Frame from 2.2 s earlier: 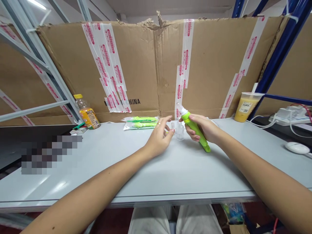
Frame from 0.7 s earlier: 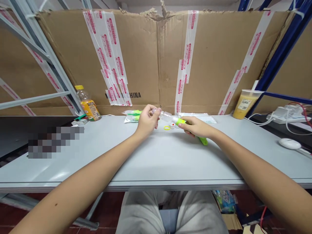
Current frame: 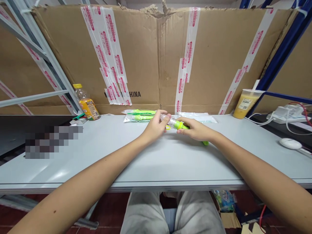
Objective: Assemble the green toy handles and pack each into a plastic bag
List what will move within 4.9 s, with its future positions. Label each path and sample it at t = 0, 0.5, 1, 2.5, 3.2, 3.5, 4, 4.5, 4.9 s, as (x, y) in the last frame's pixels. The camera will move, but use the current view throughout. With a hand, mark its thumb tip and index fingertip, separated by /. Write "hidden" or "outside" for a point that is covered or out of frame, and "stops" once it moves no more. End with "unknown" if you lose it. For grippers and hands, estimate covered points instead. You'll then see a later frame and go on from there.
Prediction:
green toy handle: (186, 127) (185, 130) (186, 131) (185, 133) (179, 132) (187, 134) (182, 132) (186, 129) (192, 116)
clear plastic cap: (168, 120) (168, 126) (169, 128) (172, 132) (167, 131) (176, 134) (168, 131) (170, 129) (177, 107)
left hand: (170, 114)/(169, 116) (170, 129)/(171, 125) (174, 126)/(166, 129) (174, 137)/(174, 132) (174, 137)/(168, 137) (178, 140)/(173, 135) (177, 135)/(172, 139) (177, 135)/(172, 131) (168, 123)/(166, 113)
right hand: (176, 132)/(173, 125) (177, 133)/(173, 128) (177, 137)/(172, 129) (179, 138)/(189, 141) (176, 137)/(180, 135) (183, 137)/(188, 144) (179, 137)/(182, 136) (179, 137)/(188, 136) (184, 119)/(193, 122)

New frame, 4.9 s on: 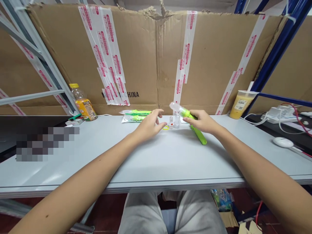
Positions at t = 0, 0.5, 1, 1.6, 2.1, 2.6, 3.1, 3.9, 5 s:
green toy handle: (190, 116) (180, 122) (165, 112) (169, 113) (166, 106) (158, 105) (162, 107) (167, 112) (176, 113)
clear plastic cap: (175, 107) (159, 112) (144, 107) (146, 108) (143, 104) (136, 104) (141, 105) (145, 106) (156, 111)
clear plastic bag with printed insert: (196, 118) (196, 118) (196, 118) (192, 115) (187, 107) (182, 109) (176, 109) (175, 113) (177, 112)
left hand: (166, 123)/(165, 113) (165, 115)/(162, 116) (147, 104)/(146, 106) (151, 105)/(149, 108) (148, 101)/(144, 100) (142, 101)/(138, 102) (147, 107)/(143, 102) (151, 111)/(149, 104) (153, 114)/(157, 107)
right hand: (183, 119)/(191, 122) (189, 109)/(188, 116) (200, 123)/(195, 116) (200, 120)/(197, 112) (193, 116)/(192, 105) (191, 118)/(188, 107) (187, 120)/(183, 108) (186, 123)/(180, 112) (187, 120)/(183, 111)

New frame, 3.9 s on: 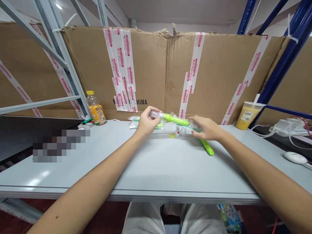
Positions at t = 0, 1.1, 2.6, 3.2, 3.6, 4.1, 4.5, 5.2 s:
green toy handle: (176, 120) (185, 122) (186, 126) (187, 125) (188, 125) (188, 125) (189, 125) (187, 127)
clear plastic cap: (156, 114) (165, 119) (168, 123) (169, 123) (169, 122) (171, 122) (172, 122) (171, 125)
left hand: (160, 119)/(159, 113) (162, 121)/(166, 115) (169, 127)/(168, 122) (171, 127)/(166, 120) (170, 126)/(168, 119) (170, 126)/(167, 118) (169, 125)/(167, 119) (170, 127)/(171, 123)
right hand: (193, 132)/(187, 120) (194, 128)/(190, 120) (189, 131)/(186, 124) (189, 130)/(186, 123) (188, 130)/(185, 123) (188, 130)/(184, 123) (189, 129)/(186, 122) (186, 132)/(185, 125)

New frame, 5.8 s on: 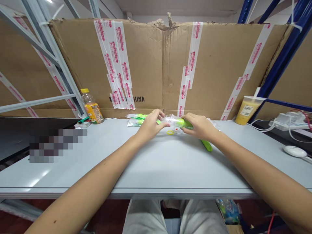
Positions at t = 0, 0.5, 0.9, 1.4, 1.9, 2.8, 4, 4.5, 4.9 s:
green toy handle: (186, 123) (187, 122) (188, 123) (188, 123) (188, 123) (188, 123) (189, 154) (189, 161) (187, 161)
clear plastic cap: (170, 121) (172, 118) (173, 119) (175, 120) (174, 120) (176, 117) (176, 128) (176, 133) (175, 133)
clear plastic bag with printed insert: (186, 124) (186, 122) (187, 123) (187, 124) (187, 124) (187, 122) (189, 155) (190, 163) (188, 163)
left hand: (170, 124)/(164, 118) (165, 119)/(165, 119) (164, 121)/(167, 120) (167, 121)/(171, 118) (166, 117)/(168, 115) (170, 117)/(170, 117) (176, 124)/(175, 120) (180, 126)/(176, 129) (179, 126)/(175, 128)
right hand: (183, 128)/(182, 121) (184, 127)/(183, 121) (184, 127)/(183, 121) (185, 128)/(184, 122) (185, 129)/(183, 122) (183, 127)/(182, 120) (176, 120)/(178, 124) (177, 125)/(178, 128) (175, 125)/(179, 128)

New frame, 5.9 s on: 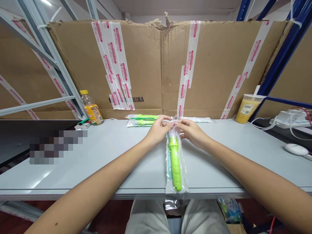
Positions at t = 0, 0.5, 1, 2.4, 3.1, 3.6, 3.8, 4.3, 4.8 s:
green toy handle: (175, 162) (175, 161) (177, 161) (184, 158) (185, 159) (183, 159) (183, 159) (179, 142) (142, 123)
clear plastic cap: (174, 132) (174, 131) (174, 132) (175, 128) (176, 128) (176, 127) (176, 127) (166, 118) (126, 118)
clear plastic bag with printed insert: (175, 163) (175, 162) (178, 162) (185, 160) (185, 160) (184, 160) (184, 160) (179, 144) (140, 123)
left hand: (176, 123)/(172, 120) (174, 124)/(172, 124) (172, 125)/(171, 125) (167, 124)/(169, 126) (175, 121)/(174, 128) (173, 120)/(172, 127) (173, 120)/(172, 127) (164, 112)/(163, 119) (124, 119)/(122, 117)
right hand: (174, 124)/(177, 127) (176, 127)/(183, 128) (176, 127)/(176, 125) (183, 122)/(182, 126) (177, 125)/(180, 129) (182, 120)/(180, 126) (180, 123)/(180, 127) (180, 119)/(179, 126) (181, 118)/(179, 124)

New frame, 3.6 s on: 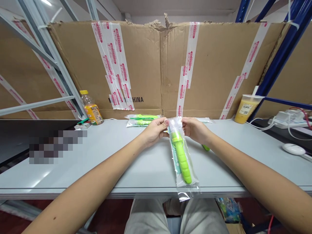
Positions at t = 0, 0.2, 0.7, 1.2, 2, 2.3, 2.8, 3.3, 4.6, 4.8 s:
green toy handle: (181, 158) (181, 158) (177, 141) (141, 123) (148, 129) stops
green toy handle: (206, 148) (206, 148) (206, 148) (206, 148) (206, 148) (206, 148) (210, 135) (204, 134) (183, 144) (184, 143)
clear plastic cap: (175, 127) (175, 127) (165, 118) (126, 118) (132, 127) stops
clear plastic bag with printed insert: (182, 159) (182, 159) (177, 143) (139, 122) (147, 131) stops
left hand: (172, 120)/(171, 127) (172, 120)/(171, 127) (163, 112)/(162, 119) (123, 119)/(122, 117) (130, 130)/(125, 133) (141, 122)/(140, 129) (169, 135)/(169, 137) (167, 136)/(169, 132) (174, 131)/(170, 134) (174, 131)/(171, 130)
right hand: (180, 120)/(179, 125) (179, 123)/(179, 127) (179, 119)/(178, 126) (180, 118)/(178, 124) (195, 117)/(195, 118) (193, 132)/(200, 126) (195, 133)/(196, 131) (193, 133)/(194, 131) (172, 143)/(169, 136) (172, 141)/(170, 136)

